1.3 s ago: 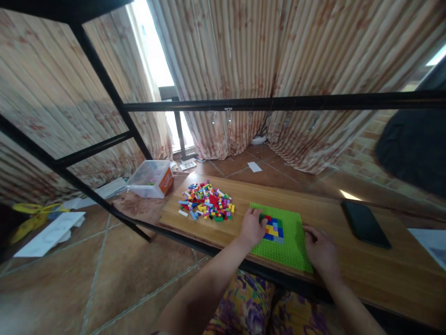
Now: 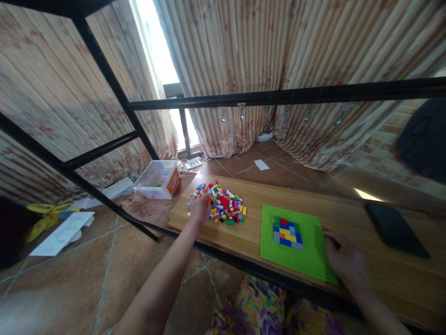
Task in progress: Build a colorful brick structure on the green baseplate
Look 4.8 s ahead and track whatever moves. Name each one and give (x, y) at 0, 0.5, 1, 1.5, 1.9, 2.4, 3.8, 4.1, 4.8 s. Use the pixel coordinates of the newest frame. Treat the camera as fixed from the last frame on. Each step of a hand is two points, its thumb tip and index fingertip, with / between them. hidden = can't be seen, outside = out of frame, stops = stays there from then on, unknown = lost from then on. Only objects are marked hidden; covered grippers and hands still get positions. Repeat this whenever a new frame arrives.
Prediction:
orange brick: (208, 199) (264, 229) (287, 231) (292, 233) (297, 222) (294, 220) stops
left hand: (208, 202)/(212, 195) (261, 224)/(265, 229) (286, 230)/(284, 227) (284, 233)/(285, 232) (271, 222)/(271, 215) (276, 227)/(278, 212) stops
right hand: (329, 240)/(323, 235) (330, 238)/(321, 234) (308, 240)/(303, 230) (293, 236)/(288, 234) (297, 225)/(294, 223) (293, 224)/(294, 223) (291, 224)/(284, 220) (300, 215)/(290, 214) (293, 220)/(289, 222)

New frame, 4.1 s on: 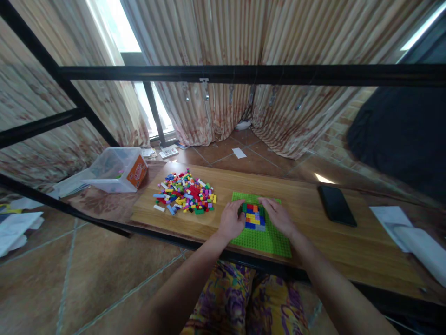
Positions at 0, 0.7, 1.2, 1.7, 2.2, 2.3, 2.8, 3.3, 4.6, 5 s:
black smartphone: (337, 205) (337, 205) (337, 205) (337, 205) (333, 201) (333, 202) (337, 204) (354, 221) (372, 240) (372, 240)
right hand: (263, 201)/(255, 200) (257, 206)/(255, 208) (258, 206)/(256, 208) (257, 205)/(254, 208) (325, 210)/(361, 211) (325, 211)/(360, 212) (332, 218)/(365, 216) (349, 233)/(389, 234) (250, 218)/(251, 207) (251, 220)/(253, 208)

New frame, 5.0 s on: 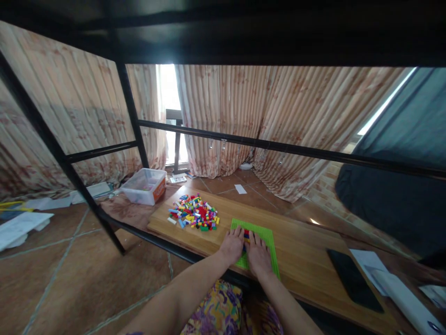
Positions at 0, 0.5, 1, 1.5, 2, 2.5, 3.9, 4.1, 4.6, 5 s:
green brick: (204, 229) (204, 229) (204, 229) (204, 229) (222, 232) (238, 238) (242, 236) (245, 235) stops
left hand: (242, 242)/(245, 231) (244, 242)/(245, 231) (233, 252)/(237, 242) (200, 230)/(203, 224) (219, 234)/(222, 233) (236, 240)/(239, 237) (242, 239)/(241, 236) (245, 238)/(244, 236) (247, 241)/(244, 241) (247, 241)/(245, 241)
right hand: (248, 243)/(250, 233) (248, 246)/(252, 235) (248, 245)/(253, 234) (247, 245)/(253, 236) (264, 244)/(264, 238) (261, 245)/(258, 239) (260, 246)/(256, 243) stops

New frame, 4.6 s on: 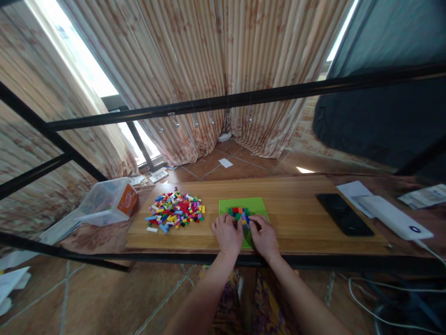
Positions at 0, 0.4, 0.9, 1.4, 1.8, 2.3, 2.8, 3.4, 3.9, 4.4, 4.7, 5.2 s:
left hand: (238, 222)/(236, 222) (239, 221)/(236, 222) (242, 219)/(236, 219) (239, 221)/(236, 217) (236, 220)/(237, 217) (237, 219)/(240, 215) (238, 220)/(241, 217) (228, 229)/(228, 216) (223, 231)/(225, 223) (223, 231)/(226, 224) (220, 234)/(224, 227) (188, 234)/(194, 226)
right hand: (252, 222)/(248, 220) (253, 223)/(248, 221) (253, 223)/(248, 221) (248, 224)/(244, 218) (244, 226)/(241, 219) (244, 226)/(239, 218) (244, 226)/(239, 219) (247, 223)/(246, 214) (244, 215)/(243, 209) (238, 217)/(238, 214) (241, 217)/(241, 213) (242, 217)/(241, 214)

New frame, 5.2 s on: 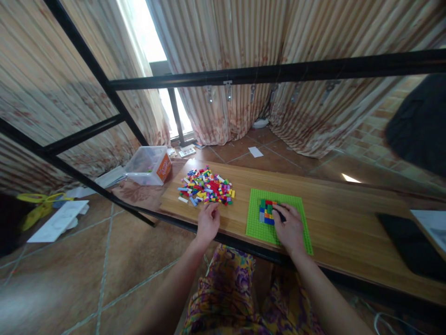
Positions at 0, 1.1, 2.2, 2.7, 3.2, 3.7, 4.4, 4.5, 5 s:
yellow brick: (233, 195) (233, 195) (233, 195) (245, 199) (259, 205) (266, 207) stops
left hand: (216, 211)/(222, 205) (216, 190)/(219, 189) (227, 205)/(232, 201) (233, 195)/(234, 191) (257, 210)/(264, 204) (264, 210)/(271, 206) (266, 211)/(271, 206) (266, 210)/(271, 206) (264, 206)/(266, 206)

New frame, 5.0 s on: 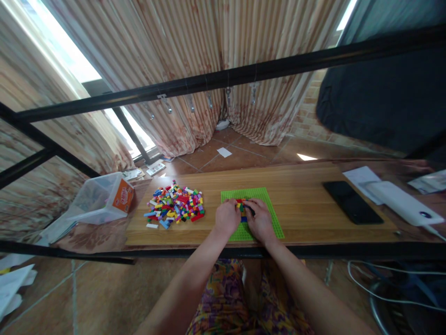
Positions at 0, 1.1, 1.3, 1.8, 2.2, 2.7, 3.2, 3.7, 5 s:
long white brick: (151, 226) (151, 226) (151, 226) (151, 226) (151, 226) (151, 226) (154, 227) (202, 236) (255, 201)
left hand: (235, 208)/(237, 207) (237, 206)/(236, 210) (237, 205)/(234, 213) (240, 206)/(234, 213) (222, 212)/(222, 221) (159, 240)/(161, 238) (151, 229)/(153, 225) (196, 239)/(198, 238) (235, 217)/(234, 206)
right hand: (247, 209)/(242, 203) (247, 208)/(242, 203) (247, 208)/(242, 204) (247, 209)/(243, 204) (251, 208)/(247, 202) (252, 210)/(251, 204) (251, 209)/(251, 204) (239, 224)/(235, 217) (260, 204)/(257, 201)

